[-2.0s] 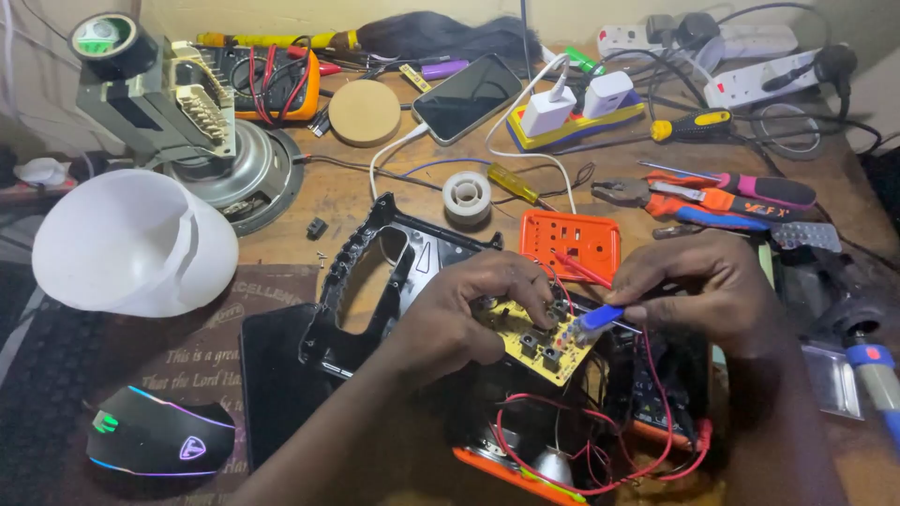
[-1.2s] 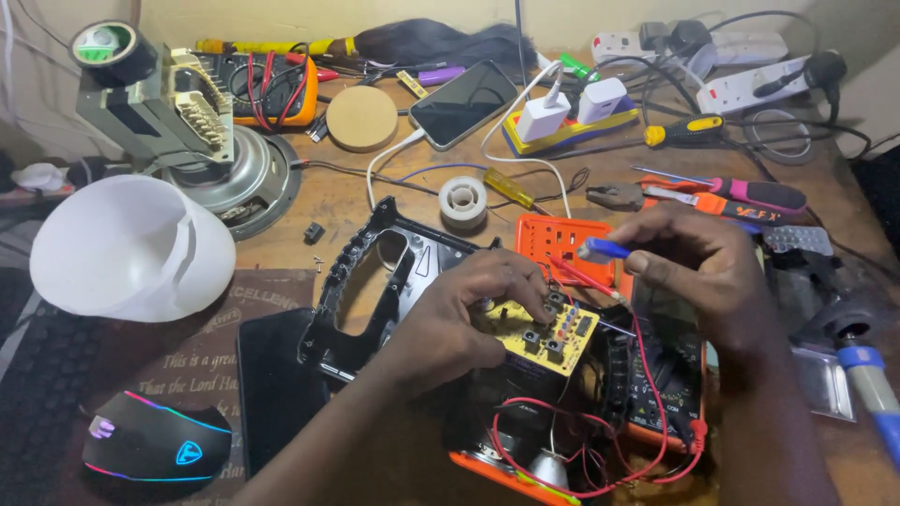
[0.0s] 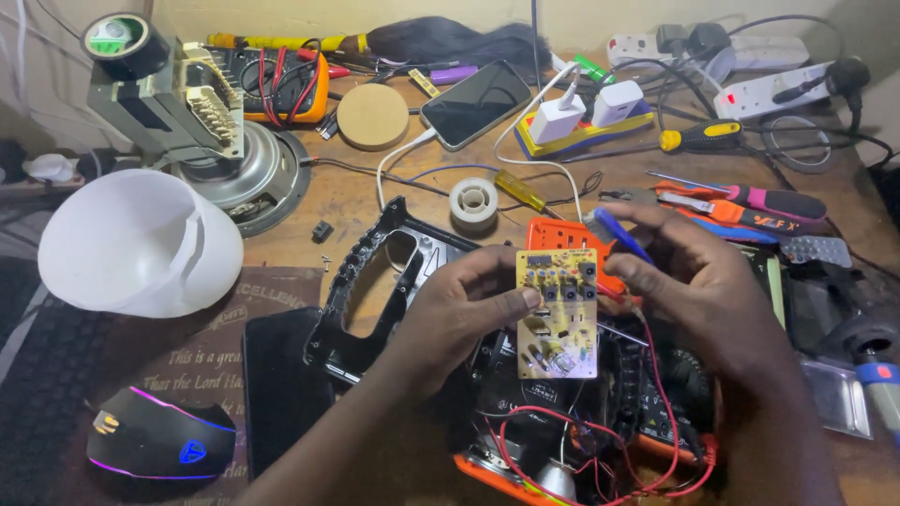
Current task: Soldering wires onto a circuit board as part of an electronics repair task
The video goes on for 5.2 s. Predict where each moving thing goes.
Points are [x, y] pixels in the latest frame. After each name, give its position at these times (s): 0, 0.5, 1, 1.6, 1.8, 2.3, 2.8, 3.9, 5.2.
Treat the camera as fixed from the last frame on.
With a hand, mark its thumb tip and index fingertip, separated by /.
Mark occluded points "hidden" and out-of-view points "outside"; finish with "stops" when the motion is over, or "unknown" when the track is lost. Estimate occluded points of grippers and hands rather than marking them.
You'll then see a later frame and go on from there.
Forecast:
yellow and green circuit board: [557, 313] [558, 316] [557, 317] [560, 321] [556, 308] [546, 302] stops
blue toothbrush: [624, 239] [618, 239] [607, 248] [605, 251] [624, 280] [605, 293] [610, 308] [592, 326] [585, 288]
left hand: [533, 301]/[541, 274] [539, 298]/[549, 276] [542, 304]/[552, 274] [544, 305]/[554, 276] [523, 287]/[531, 278] [522, 282]/[524, 267] [524, 276]/[526, 270] [523, 282]/[527, 270] [520, 280]/[512, 271]
right hand: [617, 267]/[603, 214] [624, 250]/[610, 229] [616, 260]/[608, 240] [620, 257]/[609, 242] [638, 287]/[632, 273] [620, 298]/[617, 290] [562, 322]/[559, 303] [569, 328]/[558, 317] [596, 299]/[596, 287]

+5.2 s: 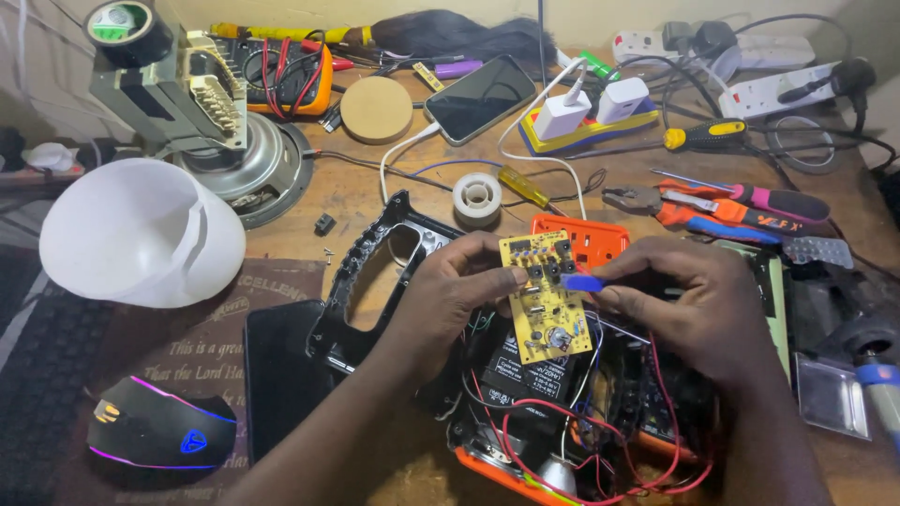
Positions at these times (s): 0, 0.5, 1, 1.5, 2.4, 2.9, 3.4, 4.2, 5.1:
blue toothbrush: [589, 284] [564, 273] [575, 273] [606, 261] [588, 276] [605, 266] [603, 261] [607, 238] [597, 242]
left hand: [524, 275]/[516, 266] [525, 276]/[519, 271] [527, 278]/[522, 271] [525, 277]/[525, 265] [527, 279]/[530, 266] [526, 278]/[529, 266] [527, 279]/[528, 265] [528, 281]/[530, 266] [529, 281]/[536, 267]
right hand: [599, 296]/[600, 283] [575, 293]/[572, 265] [587, 291]/[586, 267] [617, 271]/[619, 257] [597, 292]/[596, 267] [616, 274]/[619, 262] [618, 271]/[620, 257] [618, 248]/[614, 231] [611, 258]/[606, 235]

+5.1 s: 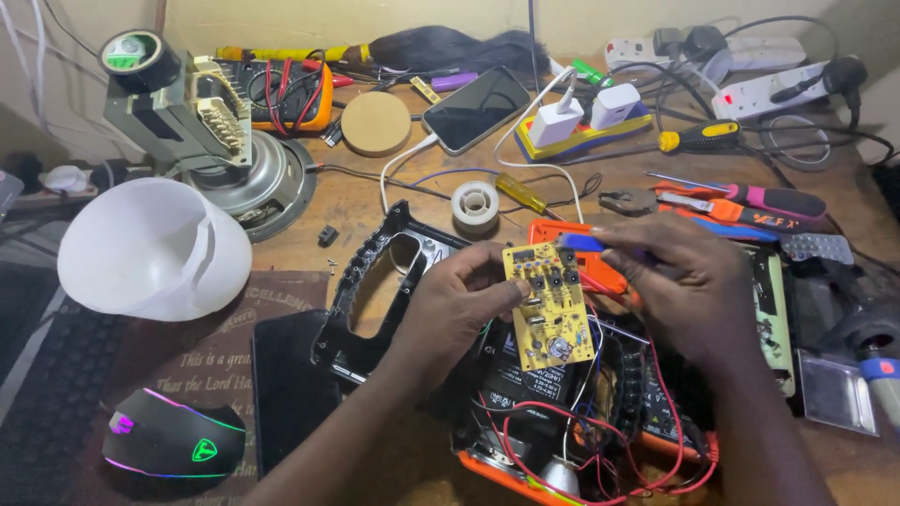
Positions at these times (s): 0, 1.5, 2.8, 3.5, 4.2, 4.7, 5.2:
yellow and green circuit board: [548, 305] [549, 307] [549, 308] [553, 310] [540, 292] [520, 265] [499, 264]
blue toothbrush: [591, 245] [603, 331] [603, 312] [608, 292] [625, 214] [565, 234] [576, 228]
left hand: [524, 285]/[531, 271] [523, 284]/[526, 276] [526, 288]/[527, 270] [528, 288]/[529, 272] [504, 275]/[512, 225] [517, 257]/[526, 237] [468, 249]/[497, 225]
right hand: [605, 260]/[599, 238] [620, 341]/[608, 326] [613, 320]/[608, 306] [617, 300]/[611, 287] [605, 223]/[591, 229] [547, 270]/[534, 210] [567, 243]/[557, 217]

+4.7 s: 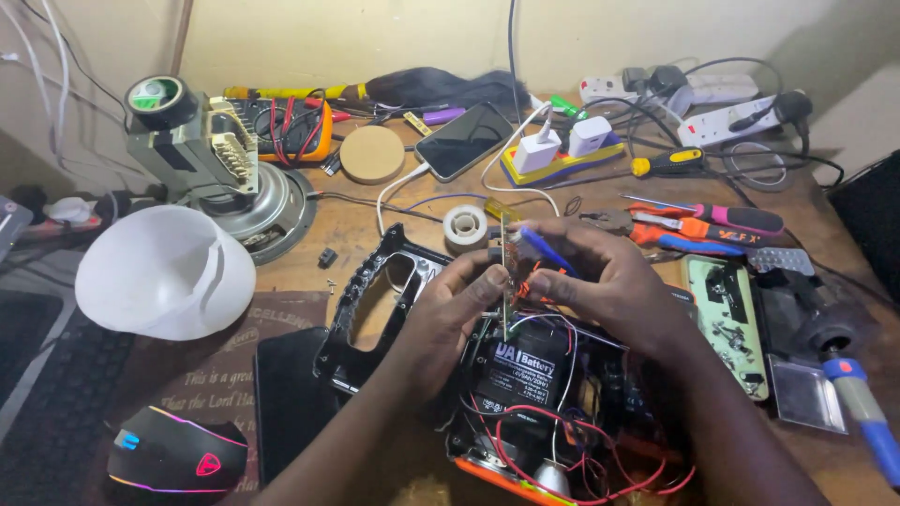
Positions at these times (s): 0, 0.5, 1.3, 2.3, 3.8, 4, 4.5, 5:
yellow and green circuit board: [506, 278] [488, 280] [489, 285] [494, 283] stops
blue toothbrush: [546, 250] [555, 245] [571, 224] [559, 246] stops
left hand: [503, 271]/[512, 254] [460, 267]/[486, 244] [458, 270]/[495, 243] [469, 258]/[497, 237] [479, 261]/[491, 230] [474, 270]/[489, 229] [464, 275]/[490, 228] [462, 274]/[489, 228]
right hand: [531, 283]/[517, 229] [548, 258]/[537, 235] [570, 231]/[565, 212] [540, 256]/[533, 245] [545, 265]/[555, 264] [546, 265]/[555, 264] [548, 261]/[552, 256] [546, 259]/[549, 252]

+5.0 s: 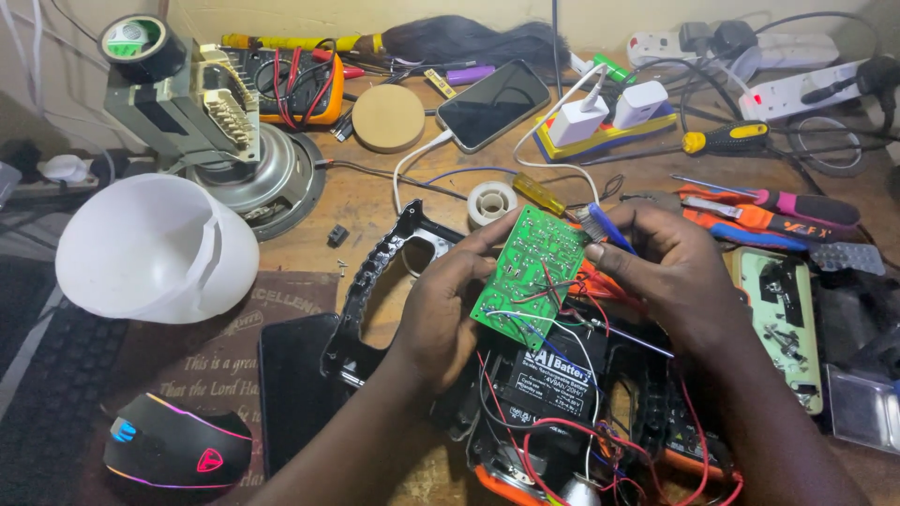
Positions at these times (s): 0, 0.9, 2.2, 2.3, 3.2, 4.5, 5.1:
yellow and green circuit board: [532, 278] [530, 277] [520, 277] [518, 278] [531, 294] [544, 294] [545, 294]
blue toothbrush: [610, 229] [610, 231] [691, 258] [690, 259] [742, 260] [657, 272] [669, 245]
thin red wire: [591, 299] [591, 299] [595, 281] [634, 234] [696, 222] [554, 273] [561, 273]
left hand: [491, 265]/[523, 211] [494, 264]/[524, 211] [507, 260]/[508, 205] [503, 260]/[507, 206] [508, 260]/[526, 213] [546, 285]/[548, 276] [501, 258]/[505, 265]
right hand: [589, 251]/[592, 242] [587, 249]/[587, 241] [659, 244]/[632, 228] [675, 255]/[622, 214] [693, 233]/[706, 210] [587, 260]/[579, 270] [588, 252]/[580, 238]

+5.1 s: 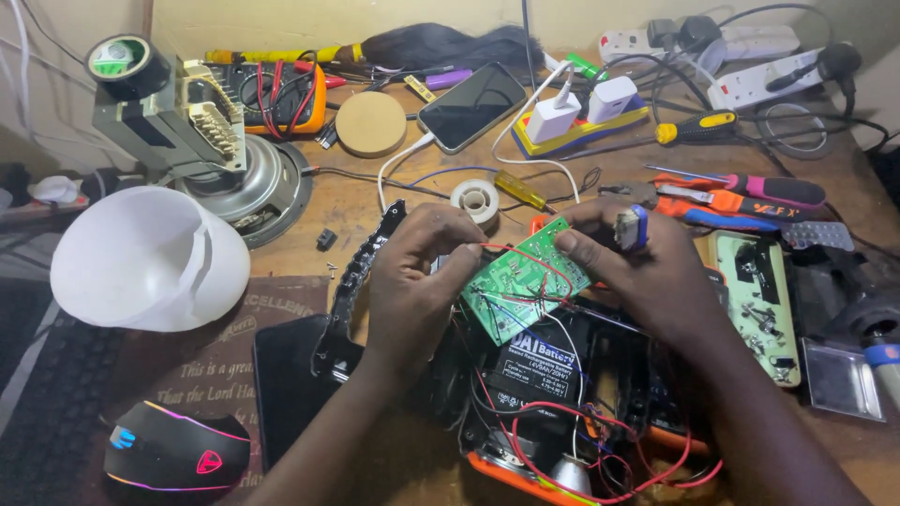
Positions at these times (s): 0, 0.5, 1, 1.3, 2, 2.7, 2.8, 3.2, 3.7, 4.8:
yellow and green circuit board: [523, 281] [525, 280] [526, 281] [528, 277] [526, 280] [523, 284] [524, 284] [525, 283] [504, 308] [527, 286]
blue toothbrush: [636, 228] [631, 228] [627, 231] [628, 229] [623, 233] [617, 236] [617, 237] [624, 246] [550, 288] [708, 263]
thin red wire: [532, 257] [534, 259] [540, 264] [543, 259] [547, 263] [526, 279] [526, 279] [524, 280] [496, 278] [532, 270]
left hand: [477, 247]/[481, 253] [495, 269]/[512, 248] [495, 266]/[500, 248] [493, 262]/[500, 254] [490, 264]/[519, 228] [494, 266]/[501, 262] [493, 266]/[503, 265] [491, 267]/[498, 261] [496, 264]/[495, 254] [495, 267]/[495, 266]
right hand: [561, 238]/[554, 226] [560, 237]/[551, 230] [560, 240]/[556, 230] [563, 236]/[556, 229] [559, 241]/[556, 228] [554, 243]/[552, 237] [554, 242]/[555, 236] [569, 229]/[558, 217] [515, 269]/[512, 256] [898, 398]/outside

